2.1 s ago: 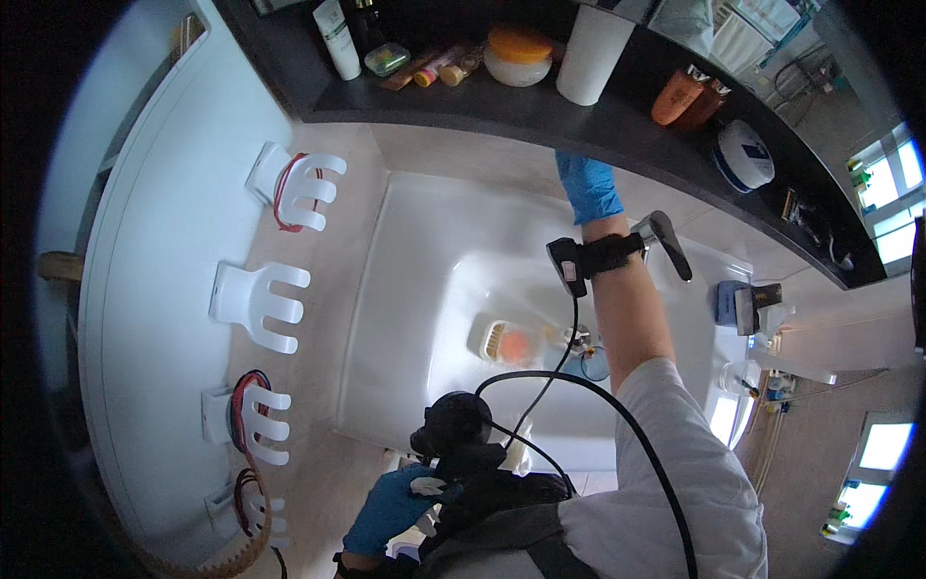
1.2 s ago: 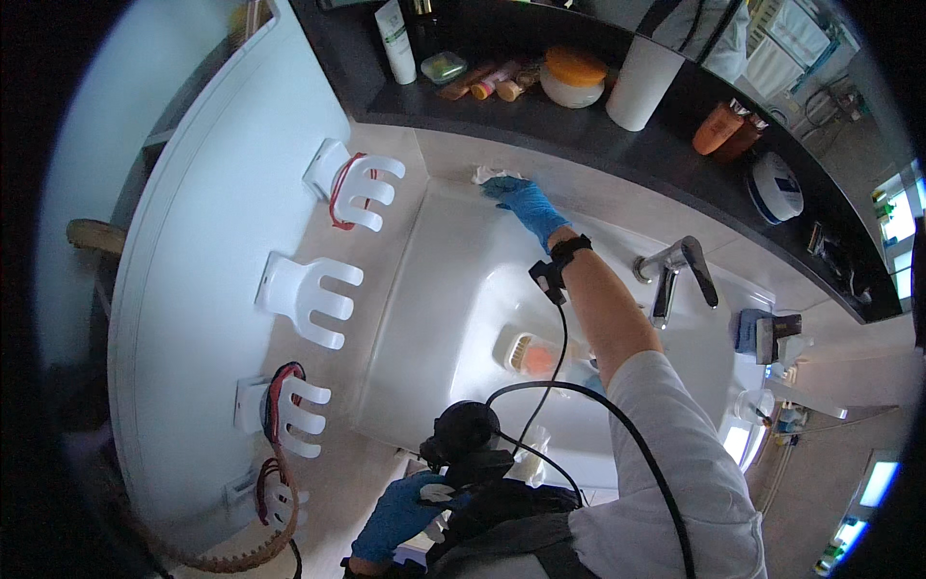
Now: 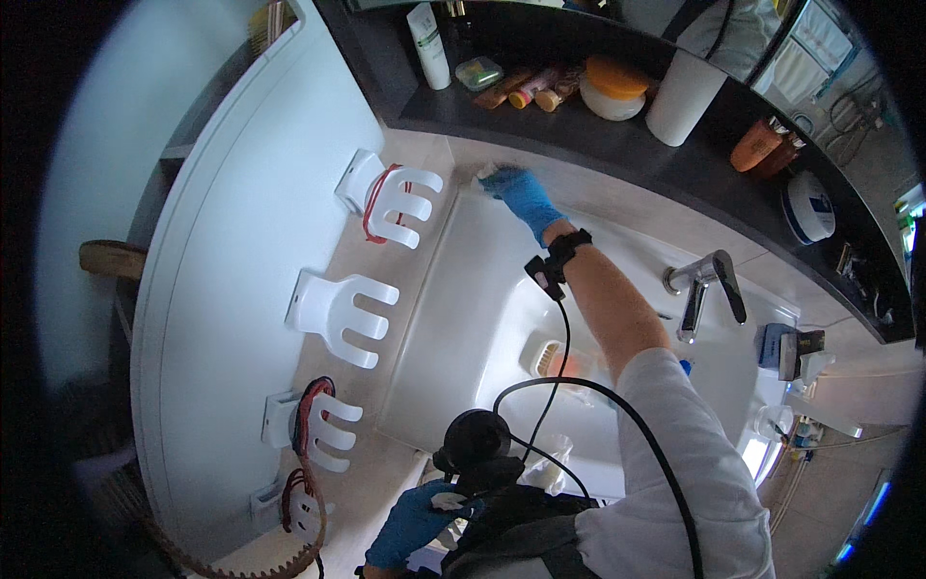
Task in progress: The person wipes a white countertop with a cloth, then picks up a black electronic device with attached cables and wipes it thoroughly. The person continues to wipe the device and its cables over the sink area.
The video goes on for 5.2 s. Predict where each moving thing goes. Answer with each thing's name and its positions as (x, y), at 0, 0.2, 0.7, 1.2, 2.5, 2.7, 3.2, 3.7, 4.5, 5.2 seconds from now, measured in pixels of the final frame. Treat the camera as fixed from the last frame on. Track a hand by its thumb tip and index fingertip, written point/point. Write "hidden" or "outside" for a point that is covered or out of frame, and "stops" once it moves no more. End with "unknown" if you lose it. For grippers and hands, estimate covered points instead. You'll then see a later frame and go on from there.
white cleaning wipe: (488, 174) (481, 169) (463, 157) (547, 193) (687, 243) (680, 242) (519, 195) (469, 180) (471, 226) (466, 247)
black round-based device with cables: (477, 449) (472, 448) (471, 449) (487, 448) (495, 454) (495, 455) (460, 460) (451, 463) (461, 463) (465, 464)
crumpled white tissue: (447, 501) (444, 502) (444, 502) (454, 501) (454, 501) (455, 502) (430, 510) (426, 516) (436, 516) (439, 517)
left hand: (463, 503)/(458, 498) (461, 505)/(455, 500) (457, 507)/(456, 495) (466, 506)/(464, 497) (467, 507)/(466, 498) (464, 511)/(467, 500) (446, 517)/(442, 506) (441, 522)/(437, 509) (445, 521)/(447, 506) (449, 521)/(451, 508)
right hand: (477, 173)/(479, 168) (481, 127)/(483, 117) (462, 181)/(453, 158) (544, 206)/(538, 196) (648, 257)/(657, 246) (636, 255)/(652, 245) (491, 191)/(515, 181) (482, 177)/(479, 177) (469, 221)/(481, 219) (464, 256)/(466, 239)

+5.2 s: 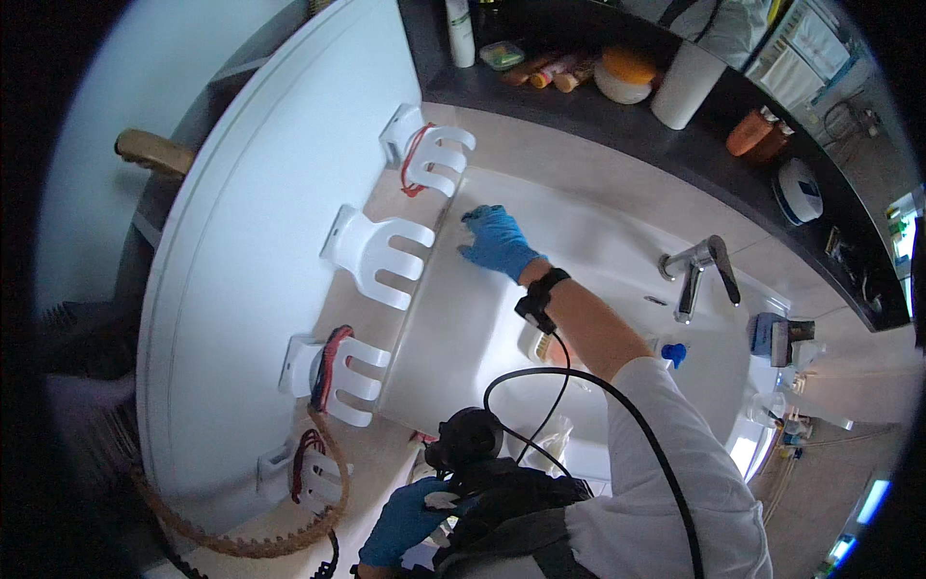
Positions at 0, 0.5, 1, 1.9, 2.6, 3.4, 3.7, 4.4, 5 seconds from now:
white cleaning wipe: (467, 232) (570, 231) (651, 182) (592, 116) (685, 159) (529, 148) (481, 151) (500, 98) (494, 189)
black round-based device with cables: (467, 446) (486, 452) (503, 457) (511, 456) (503, 455) (475, 455) (489, 451) stops
crumpled white tissue: (441, 501) (451, 503) (460, 505) (466, 505) (458, 504) (443, 507) (456, 504) stops
white cosmetic tube: (460, 30) (460, 30) (460, 30) (460, 30) (460, 30) (460, 30) (460, 30) (460, 30) (460, 229)
thin red hair tie: (412, 159) (412, 159) (412, 159) (412, 159) (412, 159) (412, 159) (412, 159) (412, 159) (478, 213)
left hand: (452, 505)/(453, 492) (462, 508)/(465, 498) (473, 513)/(472, 501) (476, 515)/(476, 497) (471, 512)/(469, 496) (453, 514)/(454, 500) (464, 511)/(465, 496) stops
right hand: (466, 240)/(468, 224) (571, 229)/(572, 225) (659, 185)/(654, 176) (615, 153)/(591, 113) (674, 185)/(678, 171) (548, 145)/(544, 140) (495, 159)/(485, 146) (538, 131)/(507, 90) (511, 194)/(501, 181)

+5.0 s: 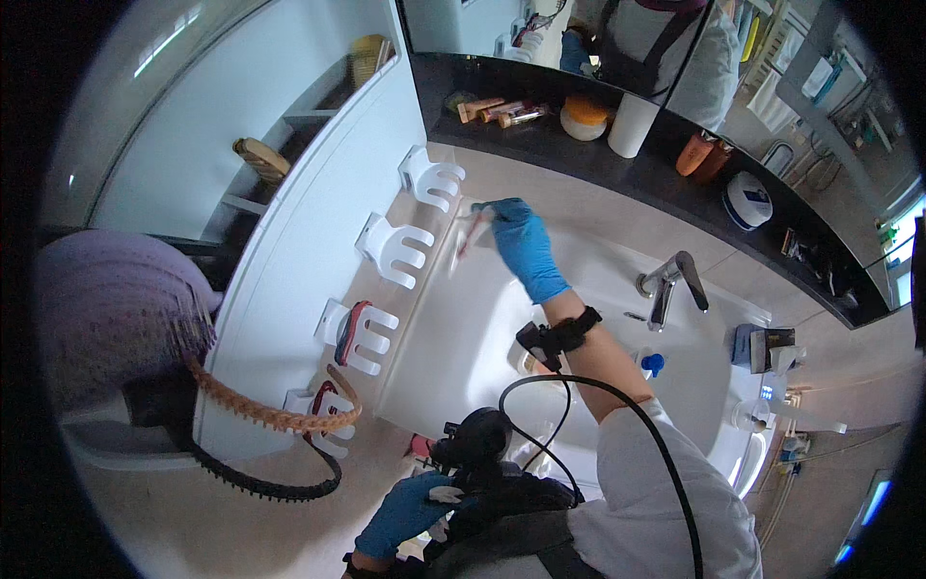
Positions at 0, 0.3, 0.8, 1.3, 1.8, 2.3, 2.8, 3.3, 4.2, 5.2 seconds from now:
white cleaning wipe: (485, 214) (530, 286) (505, 287) (475, 287) (502, 119) (541, 144) (510, 292) (491, 315) hidden (492, 117)
black round-based device with cables: (476, 446) (483, 444) (484, 447) (478, 445) (487, 443) (483, 438) (505, 447) (481, 445) (492, 450) (490, 451)
crumpled white tissue: (446, 494) (449, 492) (453, 495) (446, 494) (452, 492) (448, 488) (465, 492) (449, 494) (459, 497) (456, 498)
white cosmetic tube: (456, 249) (443, 259) (438, 261) (464, 256) (469, 104) (486, 189) (499, 259) (499, 259) hidden (479, 90)
thin red hair tie: (470, 233) (515, 337) hidden hidden hidden hidden hidden hidden hidden hidden
left hand: (457, 503)/(454, 488) (461, 502)/(458, 486) (463, 502)/(463, 489) (459, 502)/(458, 488) (462, 500)/(462, 482) (459, 498)/(456, 480) (473, 504)/(477, 487) (461, 502)/(461, 482) (469, 507)/(467, 488) (468, 508)/(466, 490)
right hand: (499, 219)/(491, 208) (536, 271)/(529, 273) (458, 269)/(456, 262) (468, 269)/(471, 266) (487, 102)/(481, 96) (506, 165)/(505, 127) (499, 272)/(497, 288) (479, 296)/(473, 284) (463, 307)/(467, 296) (471, 114)/(487, 92)

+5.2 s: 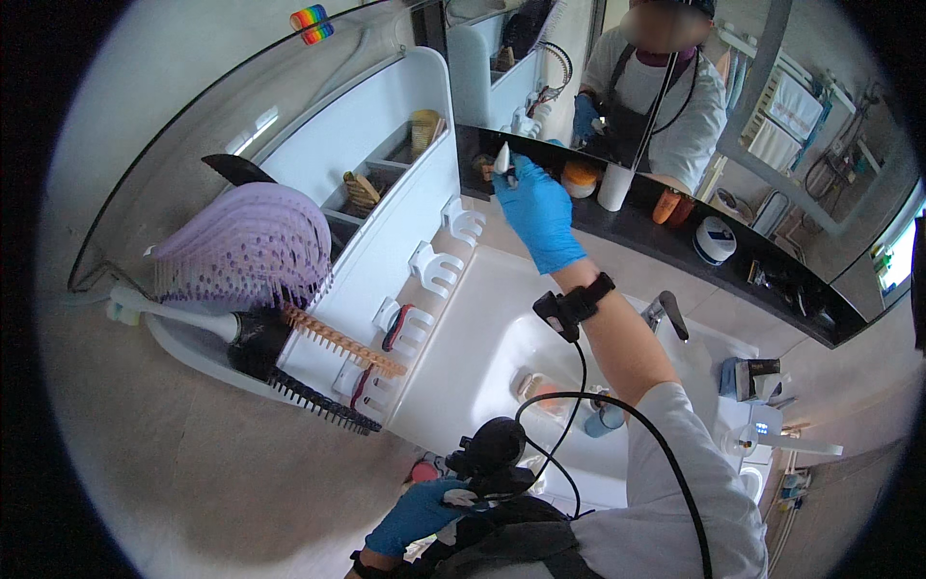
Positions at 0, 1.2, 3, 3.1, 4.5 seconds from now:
white cleaning wipe: (509, 178) (511, 237) (520, 314) (520, 315) (486, 311)
black round-based device with cables: (493, 456) (492, 462) (505, 502) stops
crumpled white tissue: (460, 498) (455, 507) (455, 528) stops
white cosmetic tube: (502, 158) (469, 158) stops
left hand: (471, 507)/(470, 492) (463, 514)/(468, 503) (464, 544)/(473, 526) stops
right hand: (494, 175)/(507, 158) (499, 212)/(503, 200) (494, 302)/(468, 284) (493, 303)/(468, 287) (491, 284)/(485, 250)

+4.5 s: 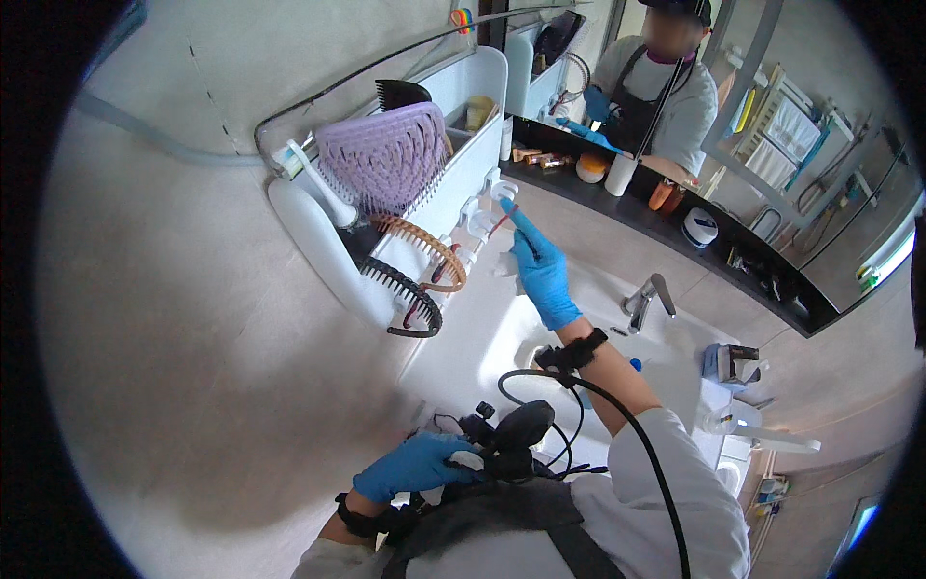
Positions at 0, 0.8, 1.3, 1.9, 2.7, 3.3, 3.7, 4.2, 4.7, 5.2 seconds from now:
white cleaning wipe: (509, 265) (495, 237) (503, 272) (496, 275) (505, 294) (407, 381) (470, 403) (508, 406) (533, 422) (547, 436)
black round-based device with cables: (515, 439) (517, 431) (516, 436) (513, 438) (497, 438) (475, 438) (483, 435) (473, 447) (489, 449) (494, 460)
crumpled white tissue: (466, 460) (467, 456) (467, 458) (464, 462) (453, 468) (445, 478) (451, 474) (427, 475) (446, 473) (442, 483)
thin red hair tie: (502, 220) (490, 224) (488, 226) (477, 225) (474, 223) (474, 223) hidden hidden hidden hidden
left hand: (473, 474)/(482, 457) (474, 471)/(481, 458) (474, 476)/(482, 454) (471, 477)/(479, 463) (462, 478)/(466, 465) (455, 487)/(453, 472) (460, 484)/(458, 472) (439, 488)/(442, 475) (454, 491)/(457, 476) (447, 497)/(455, 479)
right hand: (516, 242)/(513, 214) (479, 251)/(503, 218) (473, 243)/(500, 225) (474, 241)/(470, 228) (514, 285)/(507, 282) (422, 378)/(412, 374) (471, 393)/(467, 393) (498, 397)/(478, 393) (512, 427)/(487, 401) (530, 425)/(514, 415)

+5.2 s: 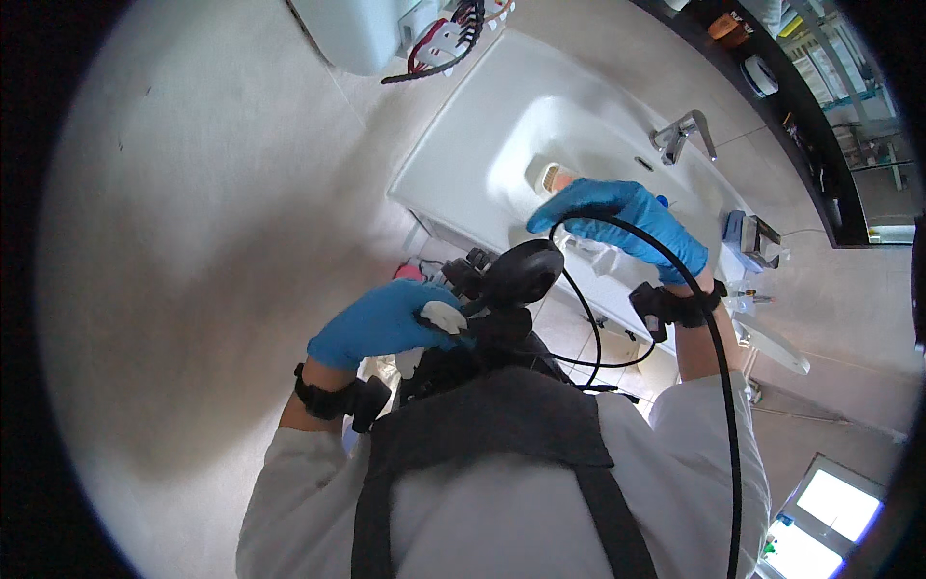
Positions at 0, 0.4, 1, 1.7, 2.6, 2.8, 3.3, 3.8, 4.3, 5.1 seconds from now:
white cleaning wipe: (593, 250) (584, 145) (482, 205) (511, 166) (474, 210) (498, 208) (531, 200) (519, 207) (559, 216) (535, 201)
black round-based device with cables: (512, 284) (484, 225) (470, 210) (469, 196) (478, 183) (464, 182) (461, 169) (484, 160) (515, 164) (513, 153)
crumpled white tissue: (443, 317) (431, 278) (427, 262) (411, 251) (426, 250) (417, 247) (406, 237) (432, 215) (446, 208) (449, 212)
left hand: (449, 337)/(460, 311) (441, 302)/(448, 287) (448, 284)/(451, 270) (433, 269)/(438, 257) (443, 271)/(450, 244) (433, 268)/(440, 247) (419, 260)/(435, 232) (439, 238)/(457, 223) (459, 229)/(472, 214) (459, 231)/(471, 220)
right hand: (572, 232)/(549, 217) (598, 171)/(579, 121) (496, 242)/(471, 233) (521, 187)/(506, 154) (512, 215)/(480, 200) (526, 209)/(499, 199) (550, 196)/(528, 172) (558, 230)/(523, 217) (578, 210)/(550, 189) (551, 244)/(532, 224)

